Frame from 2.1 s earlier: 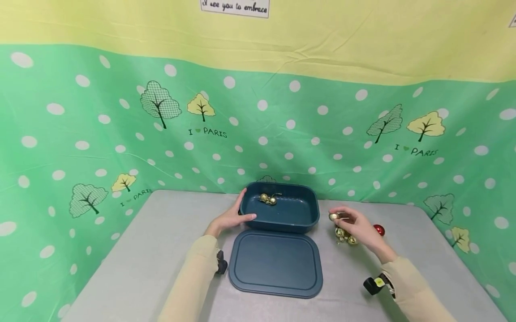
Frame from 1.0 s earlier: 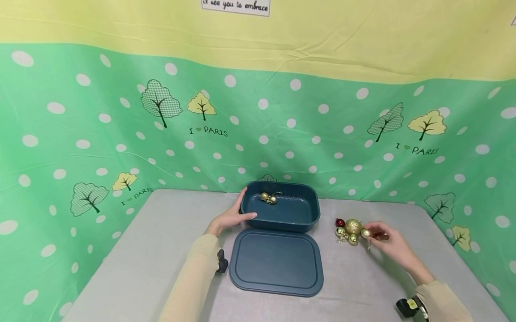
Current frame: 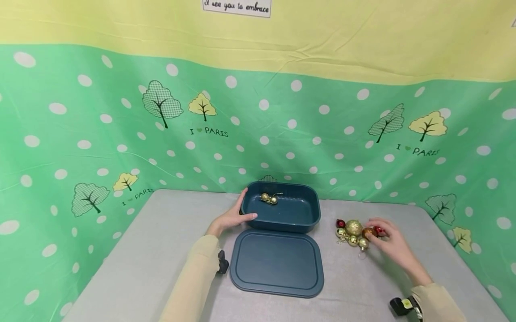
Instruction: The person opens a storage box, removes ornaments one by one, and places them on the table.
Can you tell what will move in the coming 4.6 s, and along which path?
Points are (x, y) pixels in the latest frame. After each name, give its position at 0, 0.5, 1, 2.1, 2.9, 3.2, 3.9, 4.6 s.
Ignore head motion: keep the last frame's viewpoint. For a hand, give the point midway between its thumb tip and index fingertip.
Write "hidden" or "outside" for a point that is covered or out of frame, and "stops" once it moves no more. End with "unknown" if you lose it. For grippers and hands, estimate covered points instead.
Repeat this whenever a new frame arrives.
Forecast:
right hand: (366, 232) (348, 225) (321, 219) (278, 205) (267, 196) (267, 196) (268, 200) (267, 208)

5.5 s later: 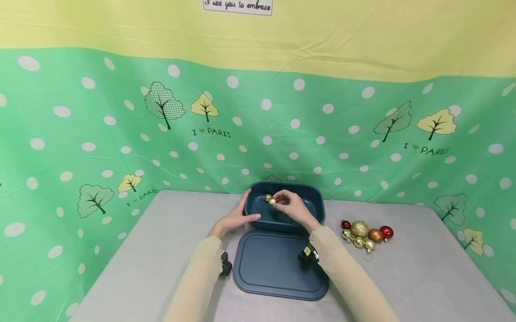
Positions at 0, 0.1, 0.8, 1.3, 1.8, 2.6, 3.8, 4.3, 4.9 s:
small gold ball ornament: (272, 202) (274, 202) (295, 211) (317, 214) (335, 222) (366, 235) (386, 248) (382, 251) (382, 251)
right hand: (270, 203) (273, 203) (294, 213) (316, 215) (336, 223) (368, 237) (389, 251) (397, 247) (374, 236)

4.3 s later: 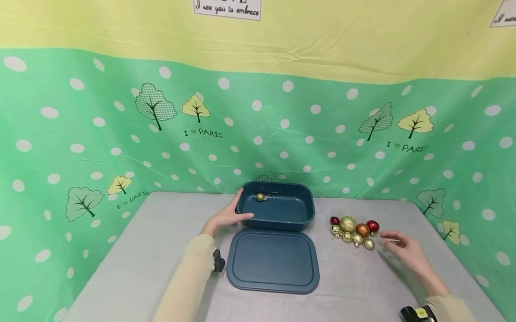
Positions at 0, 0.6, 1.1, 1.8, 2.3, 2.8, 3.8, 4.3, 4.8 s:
right hand: (383, 240) (361, 230) (331, 225) (300, 215) (291, 205) (281, 200) (255, 192) (256, 193) (254, 197)

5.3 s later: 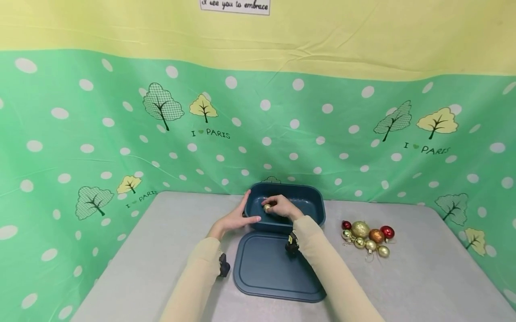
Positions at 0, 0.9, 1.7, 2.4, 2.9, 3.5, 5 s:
small gold ball ornament: (268, 208) (271, 204) (297, 209) (334, 220) (354, 227) (382, 233) (392, 250)
right hand: (261, 209) (265, 203) (291, 210) (329, 219) (350, 226) (379, 231) (394, 248)

